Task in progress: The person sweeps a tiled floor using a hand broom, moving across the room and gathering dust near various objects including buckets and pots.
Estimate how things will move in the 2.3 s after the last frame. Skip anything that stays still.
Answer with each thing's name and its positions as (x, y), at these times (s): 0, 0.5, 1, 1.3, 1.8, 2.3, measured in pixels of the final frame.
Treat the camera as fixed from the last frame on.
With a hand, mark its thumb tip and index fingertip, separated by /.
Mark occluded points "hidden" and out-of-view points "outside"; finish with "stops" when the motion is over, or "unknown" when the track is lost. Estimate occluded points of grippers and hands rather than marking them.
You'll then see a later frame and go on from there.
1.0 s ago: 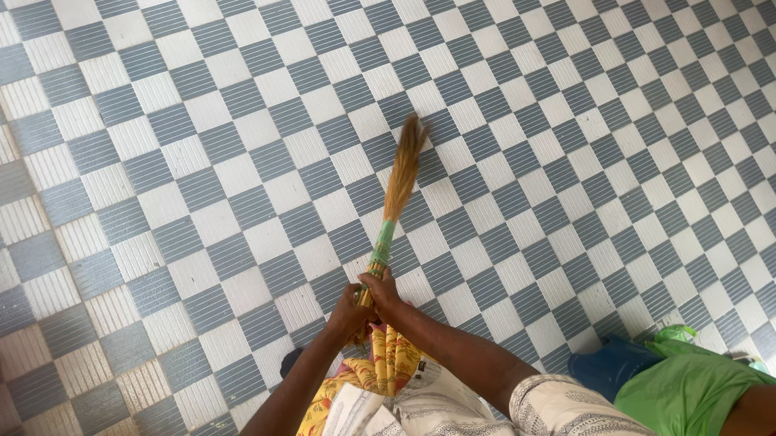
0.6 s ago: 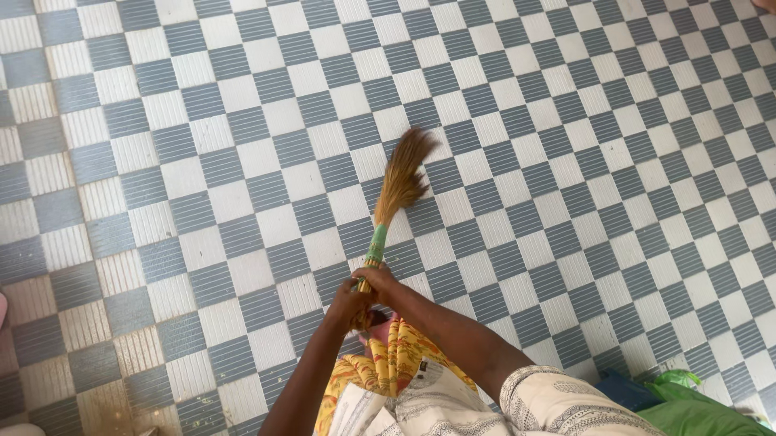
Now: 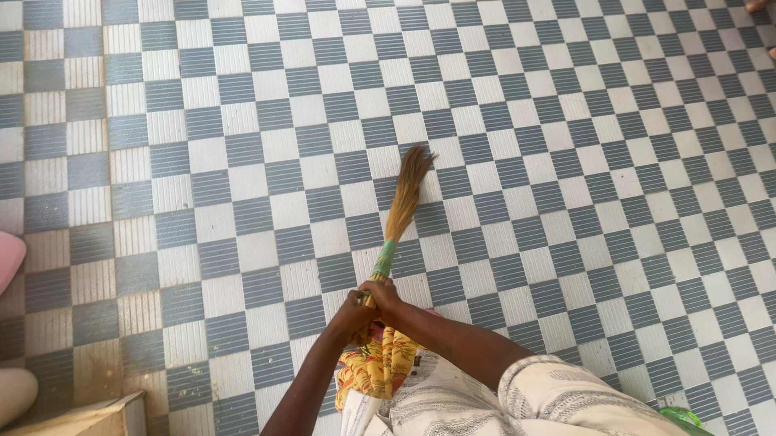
grass hand broom with green band: (392, 237) (371, 246) (390, 286) (397, 259) (406, 251) (420, 308)
left hand: (378, 313)/(362, 298) (382, 324)/(363, 309) (402, 359)/(381, 340) (435, 344)/(396, 326) (511, 288)/(466, 288) (508, 283)/(474, 311)
right hand: (364, 287)/(375, 284) (359, 299)/(365, 291) (375, 336)/(377, 335) (403, 315)/(403, 303) (463, 293)/(447, 277) (484, 314)/(473, 312)

